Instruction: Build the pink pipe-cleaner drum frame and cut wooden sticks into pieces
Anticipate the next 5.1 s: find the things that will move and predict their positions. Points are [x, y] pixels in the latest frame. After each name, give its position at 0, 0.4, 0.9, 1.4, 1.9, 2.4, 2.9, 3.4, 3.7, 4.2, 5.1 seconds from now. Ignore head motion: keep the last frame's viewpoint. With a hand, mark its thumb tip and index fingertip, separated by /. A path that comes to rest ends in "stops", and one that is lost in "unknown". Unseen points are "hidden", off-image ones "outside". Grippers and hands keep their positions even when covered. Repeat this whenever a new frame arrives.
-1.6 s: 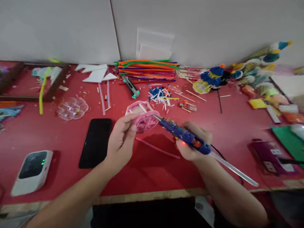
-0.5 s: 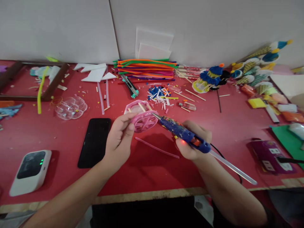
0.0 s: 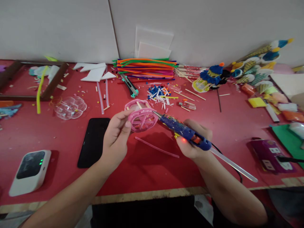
pink pipe-cleaner drum frame: [141, 115] [141, 116] [140, 115] [138, 115] [138, 115] [139, 114] [139, 113] [130, 108] [130, 110] [127, 107] [139, 116]
blue hot glue gun: [185, 132] [186, 132] [184, 131] [183, 130] [182, 130] [180, 128] [180, 129] [183, 125] [203, 128] [216, 135] [216, 135]
pink pipe cleaner: [157, 148] [157, 148] [157, 148] [157, 148] [157, 148] [157, 148] [157, 148] [157, 148] [157, 148] [157, 148] [163, 122]
left hand: [129, 124]/[131, 113] [127, 119]/[128, 112] [127, 118]/[127, 109] [125, 116]/[127, 110] [125, 116]/[127, 110] [118, 116]/[126, 108] [134, 121]/[127, 108] [126, 118]/[116, 104] [121, 117]/[117, 105] [118, 114]/[113, 104] [144, 130]/[135, 111]
right hand: [180, 136]/[187, 138] [179, 135]/[188, 138] [180, 134]/[188, 138] [178, 134]/[186, 138] [178, 135]/[183, 136] [177, 133]/[178, 131] [178, 133]/[178, 132] [180, 131]/[178, 125] [216, 135]/[203, 124] [174, 137]/[174, 132] [174, 123]/[161, 118]

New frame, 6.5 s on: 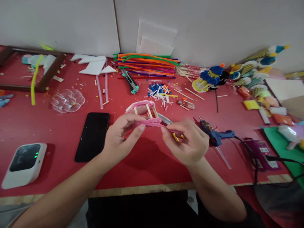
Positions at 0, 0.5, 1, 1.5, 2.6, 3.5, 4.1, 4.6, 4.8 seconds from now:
pink pipe-cleaner drum frame: [143, 114] [145, 115] [147, 119] [148, 119] [145, 117] stops
pink pipe cleaner: [161, 126] [161, 126] [160, 126] [161, 121] [160, 115] [156, 128] [159, 120] [157, 115] [157, 114]
left hand: [144, 129]/[145, 121] [145, 127]/[147, 123] [144, 125]/[146, 125] [139, 122]/[138, 121] [136, 118]/[136, 118] [147, 131]/[152, 129] [138, 122]/[139, 120] [137, 120]/[137, 119] [138, 118]/[136, 119]
right hand: [164, 128]/[166, 131] [164, 129]/[168, 132] [165, 128]/[166, 129] [167, 123]/[168, 124] [175, 120]/[176, 118] [159, 130]/[159, 126] [167, 125]/[168, 125] [165, 121]/[168, 127] [165, 121]/[166, 127]

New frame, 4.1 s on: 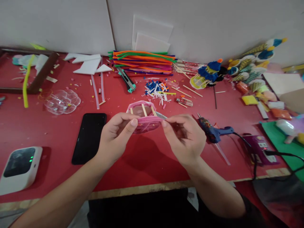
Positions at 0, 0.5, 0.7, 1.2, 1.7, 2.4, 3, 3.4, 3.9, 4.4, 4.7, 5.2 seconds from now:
pink pipe-cleaner drum frame: [143, 117] [142, 116] [142, 116] [144, 116] [148, 114] [147, 119] [149, 127] [145, 127] [140, 124] [139, 123] [141, 125] [148, 117]
pink pipe cleaner: [156, 118] [154, 114] [154, 113] [154, 112] [154, 113] [151, 125] [151, 127] [152, 120] [149, 115] [148, 113] [149, 113] [157, 106]
left hand: [135, 122]/[135, 120] [133, 119]/[134, 119] [134, 118]/[133, 118] [133, 117]/[130, 118] [135, 117]/[136, 118] [142, 128]/[144, 124] [148, 132]/[153, 125] [139, 119]/[140, 120] [134, 113]/[133, 117] [131, 114]/[131, 116] [133, 116]/[134, 118] [141, 122]/[142, 106]
right hand: [165, 124]/[166, 123] [163, 120]/[166, 126] [162, 120]/[164, 126] [162, 117]/[163, 121] [162, 118]/[159, 121] [157, 127]/[155, 127] [154, 131]/[152, 133] [161, 125]/[158, 120] [161, 123]/[155, 120] [158, 125]/[150, 118] [155, 127]/[153, 119] [163, 119]/[162, 113]

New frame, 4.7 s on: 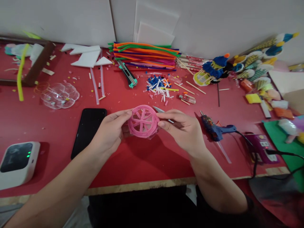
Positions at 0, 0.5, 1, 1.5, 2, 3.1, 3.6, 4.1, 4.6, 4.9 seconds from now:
pink pipe-cleaner drum frame: [143, 122] [149, 113] [151, 113] [151, 113] [152, 112] [147, 114] [152, 113] [150, 114] [153, 120] [153, 132]
pink pipe cleaner: [151, 109] [159, 101] [162, 103] [162, 103] [164, 103] [151, 120] [156, 122] [155, 123] [155, 123] [153, 120]
left hand: [134, 112]/[135, 114] [142, 119]/[144, 101] [146, 121]/[140, 99] [146, 123]/[139, 100] [147, 127]/[136, 98] [140, 121]/[144, 117] [148, 130]/[148, 127] [145, 127]/[146, 127] [148, 129]/[152, 120] [148, 121]/[151, 122]
right hand: [157, 124]/[155, 116] [165, 116]/[165, 109] [168, 113]/[165, 107] [169, 113]/[167, 108] [170, 117]/[171, 112] [158, 128]/[157, 126] [159, 126]/[163, 127] [162, 124]/[165, 122] [160, 126]/[165, 125] [158, 120]/[159, 120]

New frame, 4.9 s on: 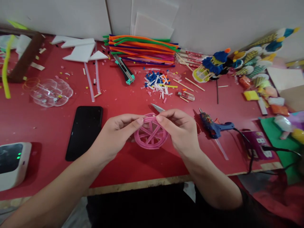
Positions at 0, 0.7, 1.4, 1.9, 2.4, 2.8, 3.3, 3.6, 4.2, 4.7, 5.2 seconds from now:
pink pipe-cleaner drum frame: [151, 130] [147, 128] [145, 119] [142, 115] [142, 115] [140, 114] [149, 109] [148, 105] [142, 112] [145, 114] [145, 110]
pink pipe cleaner: [151, 118] [148, 121] [150, 123] [150, 126] [150, 126] [144, 122] [152, 111] [151, 106] [149, 116] [149, 122] [143, 129]
left hand: [146, 120]/[150, 121] [147, 119]/[151, 126] [149, 127]/[150, 124] [149, 130]/[152, 126] [148, 128]/[149, 126] [145, 125]/[144, 115] [134, 118]/[132, 106] [138, 117]/[136, 106] [142, 122]/[142, 118] [141, 129]/[151, 122] [137, 124]/[147, 113]
right hand: [156, 118]/[158, 118] [154, 122]/[155, 122] [155, 126]/[154, 127] [153, 126]/[153, 125] [155, 125]/[155, 126] [155, 121]/[148, 120] [166, 111]/[163, 108] [164, 107]/[161, 106] [157, 118]/[152, 114] [155, 122]/[154, 122] [145, 142]/[139, 146]

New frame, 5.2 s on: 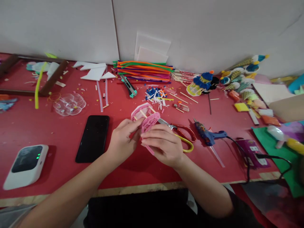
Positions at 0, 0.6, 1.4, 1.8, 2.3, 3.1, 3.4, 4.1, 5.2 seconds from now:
pink pipe-cleaner drum frame: [145, 118] [139, 109] [139, 113] [140, 113] [141, 113] [141, 111] [141, 111] [141, 111] [139, 112]
blue hot glue gun: [205, 134] [205, 134] [179, 139] [171, 138] [173, 138] [178, 133] [181, 132] [184, 128] [207, 129]
pink pipe cleaner: [144, 134] [135, 127] [140, 130] [142, 129] [143, 129] [142, 129] [141, 128] [140, 128] [130, 118]
left hand: [139, 130]/[147, 121] [133, 124]/[135, 115] [136, 127]/[141, 119] [137, 128]/[142, 121] [138, 128]/[144, 121] [136, 127]/[143, 119] [136, 127]/[144, 119] [136, 125]/[142, 118] [133, 118]/[133, 110]
right hand: [146, 144]/[140, 146] [218, 119]/[209, 112] [173, 139]/[171, 132] [169, 140]/[168, 136] [170, 140]/[172, 138] [174, 134]/[179, 136] [176, 132]/[182, 136] [179, 131]/[186, 135] [220, 133]/[207, 126]

